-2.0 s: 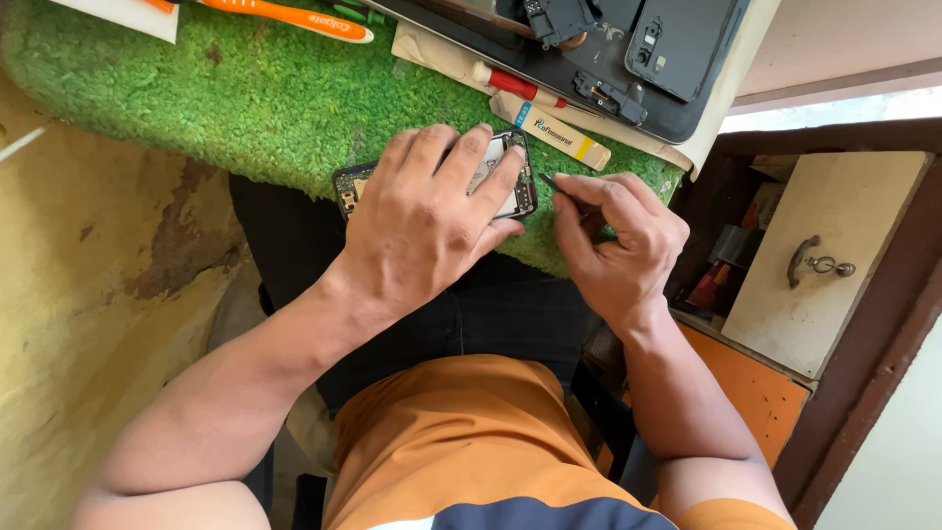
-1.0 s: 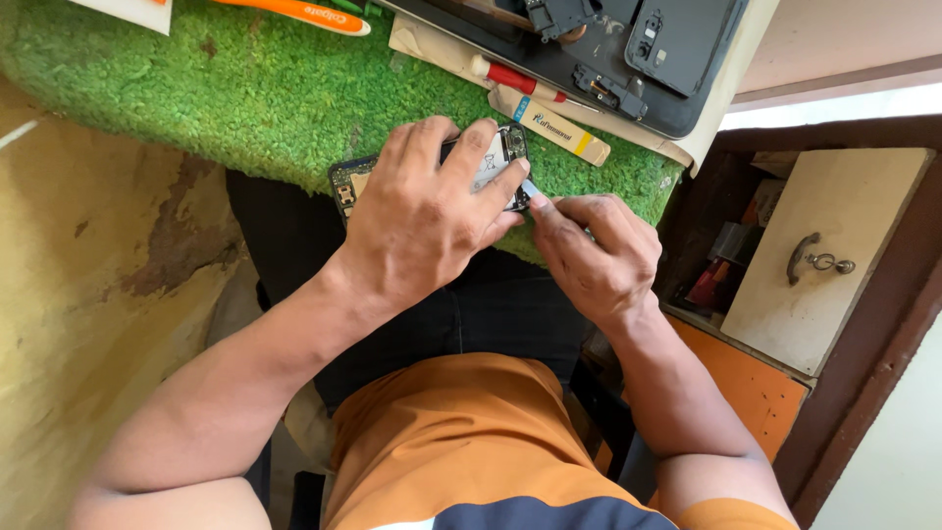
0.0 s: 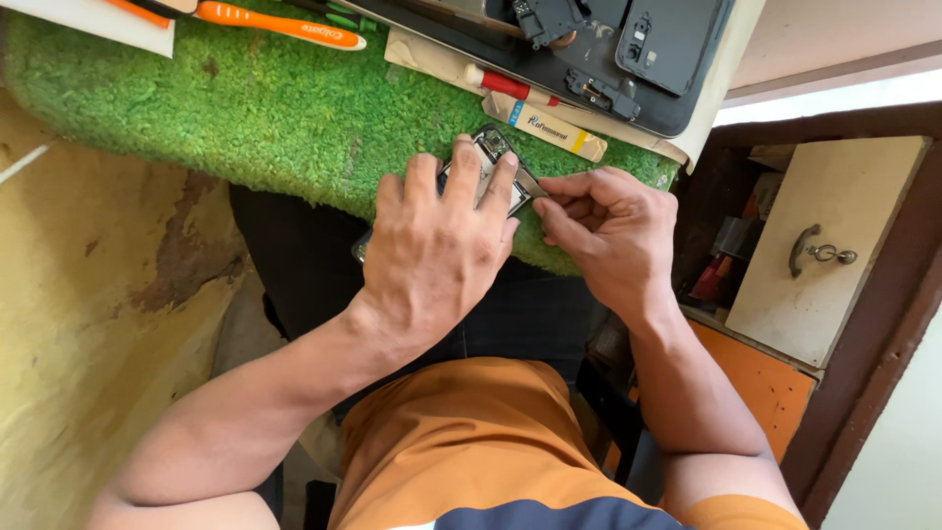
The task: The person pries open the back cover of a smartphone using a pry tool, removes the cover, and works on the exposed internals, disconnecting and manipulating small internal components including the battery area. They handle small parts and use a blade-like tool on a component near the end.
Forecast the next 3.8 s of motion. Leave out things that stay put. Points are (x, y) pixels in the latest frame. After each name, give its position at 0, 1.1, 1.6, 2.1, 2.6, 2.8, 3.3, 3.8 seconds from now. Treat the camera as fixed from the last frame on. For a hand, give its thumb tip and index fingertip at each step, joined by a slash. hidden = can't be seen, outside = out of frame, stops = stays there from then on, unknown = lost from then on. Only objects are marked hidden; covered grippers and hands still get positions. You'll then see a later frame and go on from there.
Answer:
small thin metal blade: (531, 183) (527, 179) (541, 164) (536, 163) (529, 166) (530, 163) (531, 164) (545, 158)
left hand: (506, 223)/(508, 155) (506, 226)/(489, 152) (511, 229)/(506, 162) (512, 230)/(507, 163) (514, 227)/(509, 160) (513, 227)/(508, 164) (513, 225)/(508, 162) (494, 217)/(510, 170)
right hand: (542, 203)/(545, 184) (544, 190)/(540, 173) (555, 171)/(557, 158) (544, 169)/(547, 157) (532, 172)/(541, 168) (540, 169)/(545, 161) (538, 169)/(549, 164) (554, 166)/(557, 144)

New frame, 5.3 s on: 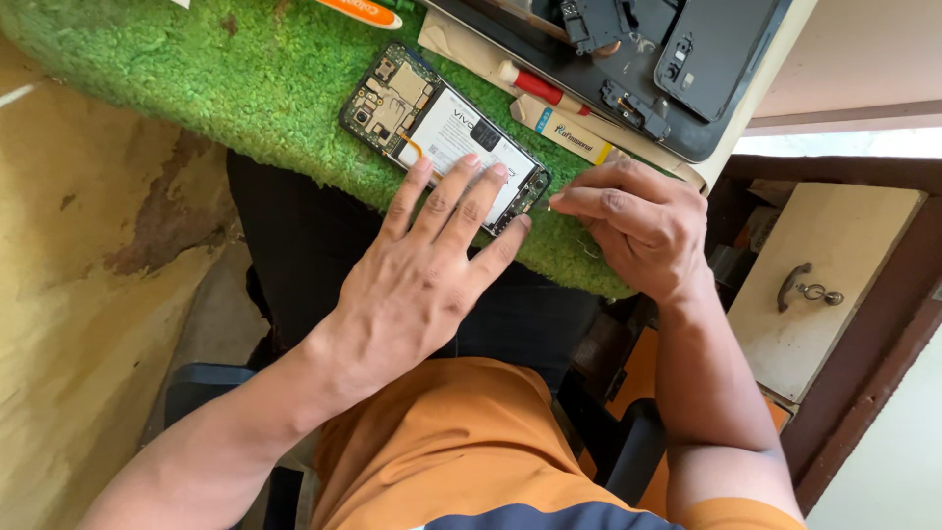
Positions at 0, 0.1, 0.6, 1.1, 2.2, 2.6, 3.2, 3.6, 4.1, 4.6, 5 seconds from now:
left hand: (468, 261)/(516, 215) (468, 262)/(519, 217) (475, 270)/(524, 219) (476, 269)/(528, 217) (486, 260)/(544, 213) (507, 254)/(546, 186) (499, 254)/(512, 216) (506, 257)/(544, 201) (503, 268)/(523, 179) (496, 263)/(509, 200) (513, 267)/(524, 191)
right hand: (578, 199)/(562, 195) (582, 201)/(562, 197) (585, 190)/(564, 187) (586, 190)/(563, 186) (601, 171)/(585, 167) (585, 177)/(582, 159) (583, 174)/(581, 162) (579, 166)/(572, 155) (586, 153)/(572, 155) stops

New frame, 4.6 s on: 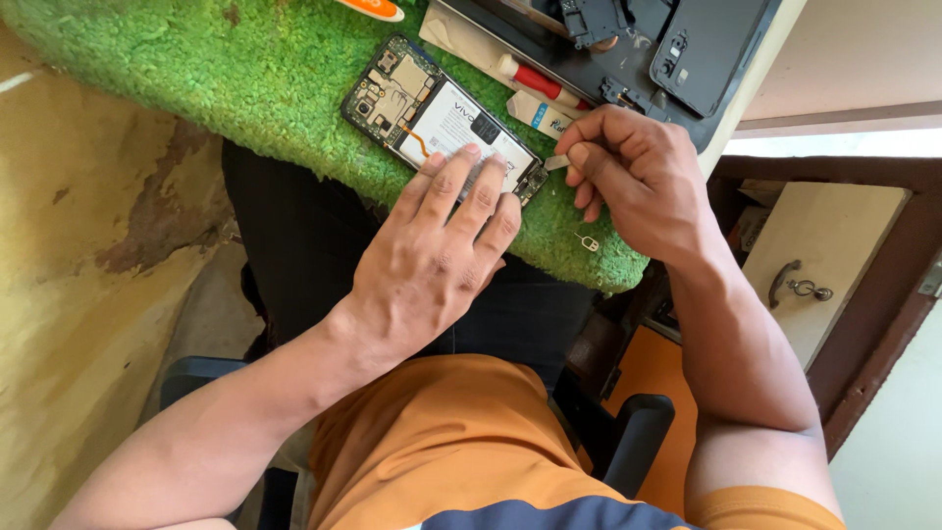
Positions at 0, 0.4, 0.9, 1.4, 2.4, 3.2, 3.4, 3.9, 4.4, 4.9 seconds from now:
opened Vivo smartphone: (445, 135) (443, 136) (436, 132) (435, 134) (431, 133) stops
small thin metal blade: (558, 162) (557, 161) (550, 162) (547, 164) (553, 161) (546, 193) (542, 196) (545, 190) (545, 194) (538, 198)
left hand: (494, 259)/(507, 196) (511, 263)/(522, 186) (538, 197)/(538, 158) (527, 156)/(523, 144) (541, 222)/(535, 140) (547, 255)/(537, 125) (546, 253)/(534, 128) (549, 254)/(534, 126) (548, 257)/(536, 124) (545, 256)/(528, 128)
right hand: (579, 146)/(563, 151) (577, 146)/(563, 153) (570, 145)/(558, 153) (567, 148)/(554, 154) (563, 150)/(554, 155) (565, 194)/(561, 191) (564, 201)/(555, 196) (571, 199)/(558, 192) (555, 209)/(555, 197) (549, 205)/(554, 200)

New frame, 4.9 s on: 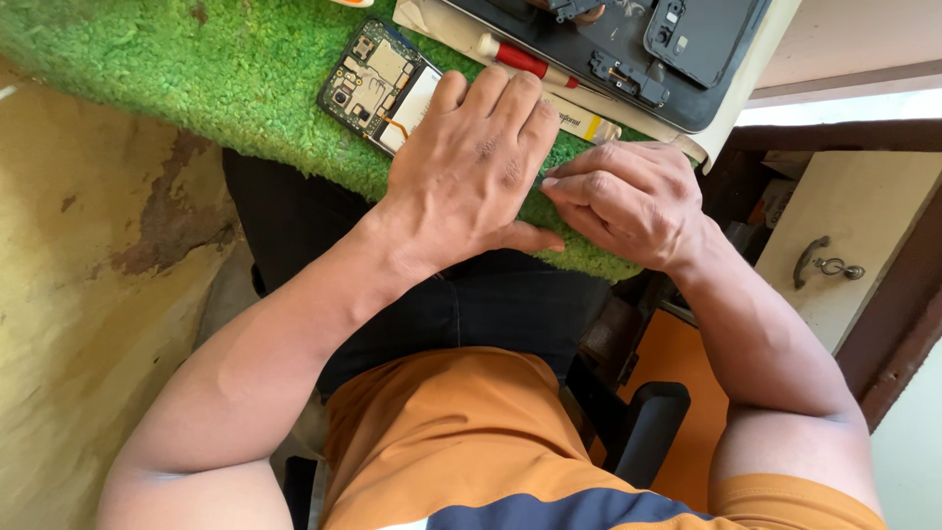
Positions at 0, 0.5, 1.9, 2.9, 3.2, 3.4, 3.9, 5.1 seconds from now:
opened Vivo smartphone: (421, 119) (416, 121) (414, 122) (424, 121) (432, 119) (436, 121) (435, 122) (435, 135)
small thin metal blade: (539, 183) (531, 194) (526, 197) (539, 168) (542, 160) (545, 155) (544, 151) (555, 159)
left hand: (551, 242)/(526, 109) (551, 244)/(530, 110) (547, 242)/(529, 118) (545, 234)/(537, 105) (538, 247)/(545, 111) (487, 237)/(519, 116) (491, 242)/(524, 124) (502, 241)/(516, 117)
right hand: (551, 190)/(555, 184) (554, 212)/(542, 203) (554, 203)/(543, 201) (540, 170)/(553, 161) (547, 159)/(561, 159) (548, 159)/(561, 160) (546, 157)/(563, 160) (566, 157)/(568, 147)

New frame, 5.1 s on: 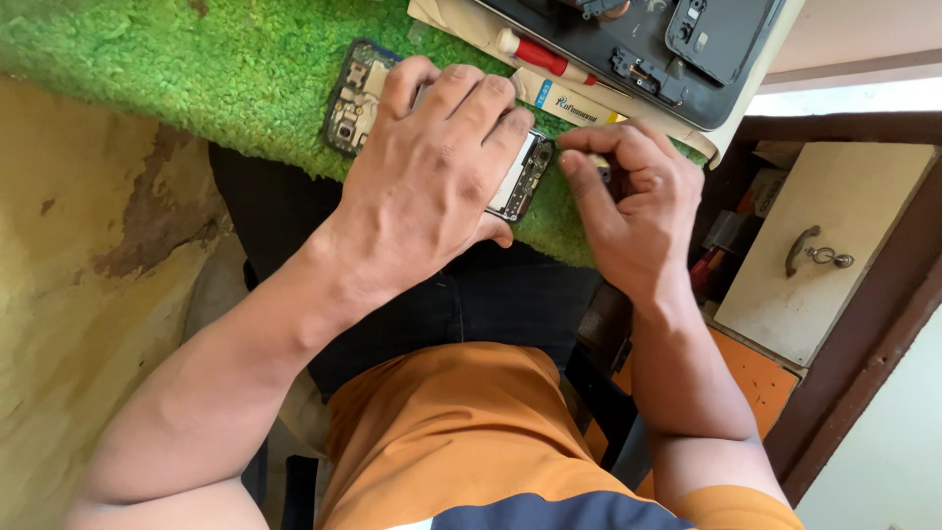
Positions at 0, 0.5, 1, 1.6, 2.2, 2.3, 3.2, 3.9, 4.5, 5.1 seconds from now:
opened Vivo smartphone: (439, 130) (425, 170) (434, 174) (455, 178) (459, 177) (457, 174) (457, 174) (436, 161) stops
small thin metal blade: (559, 153) (553, 172) (549, 149) (554, 142) (543, 147) (538, 149) (539, 154) (545, 131) stops
flat pry tool labelled Professional: (571, 105) (571, 105) (571, 105) (571, 105) (571, 105) (571, 105) (571, 105) (571, 110) (543, 162) (547, 172)
small green circuit board: (534, 169) (516, 132) (518, 124) (521, 125) (517, 126) (513, 122) (511, 122) (475, 100) stops
left hand: (506, 237)/(523, 111) (531, 201)/(475, 98) (492, 199)/(480, 94) (506, 207)/(488, 123) (484, 196)/(499, 142) (482, 191)/(499, 136) (487, 198)/(497, 139) (468, 200)/(460, 114) (466, 209)/(470, 110) (472, 213)/(471, 113)
right hand: (571, 151)/(574, 141) (567, 178)/(574, 172) (562, 163)/(568, 146) (572, 158)/(575, 141) (556, 167)/(559, 151) (553, 174)/(548, 157) (549, 180)/(556, 164) (579, 140)/(589, 115) (532, 190)/(524, 140) (524, 178)/(519, 119)

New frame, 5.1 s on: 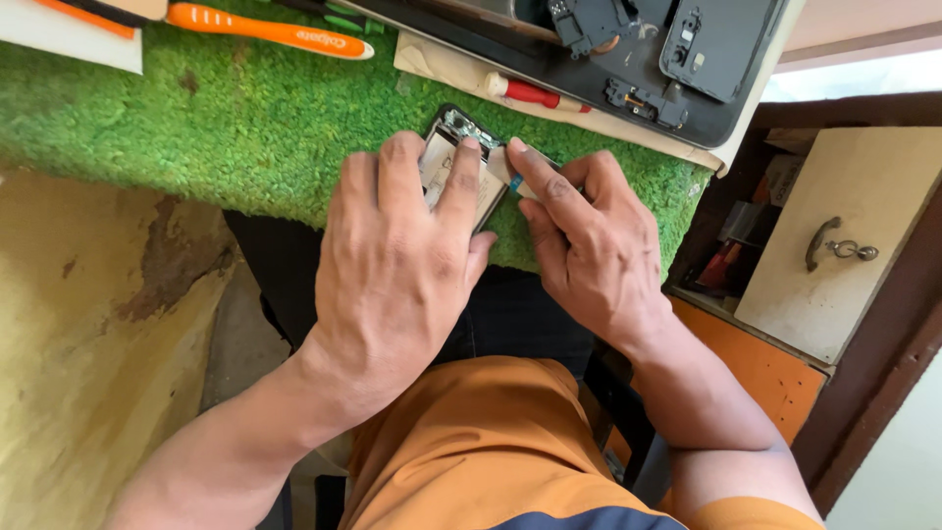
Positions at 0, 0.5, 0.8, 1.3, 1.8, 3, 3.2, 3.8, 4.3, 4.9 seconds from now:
opened Vivo smartphone: (437, 199) (436, 198) (436, 199) (451, 199) (465, 168) stops
flat pry tool labelled Professional: (548, 202) (543, 202) (577, 161) (621, 126) (647, 271) (696, 309) (693, 278) (668, 267) (665, 243) (668, 248)
small green circuit board: (468, 128) (466, 129) (473, 130) (543, 112) (573, 216) (577, 292) (580, 283) (565, 274) (567, 275) (569, 285)
left hand: (477, 240)/(467, 145) (475, 244)/(466, 136) (477, 240)/(466, 128) (482, 235)/(482, 151) (552, 239)/(567, 184) (565, 297)/(567, 292) (562, 299)/(566, 291) (548, 285)/(540, 279) (558, 293)/(564, 250) (563, 308)/(564, 271)
right hand: (527, 199)/(517, 144) (521, 204)/(518, 147) (538, 171)/(553, 123) (561, 141)/(567, 145) (582, 213)/(611, 209) (584, 276)/(609, 257) (585, 261)/(605, 243) (587, 278)/(594, 272) (609, 274)/(599, 270) (605, 284)/(598, 278)

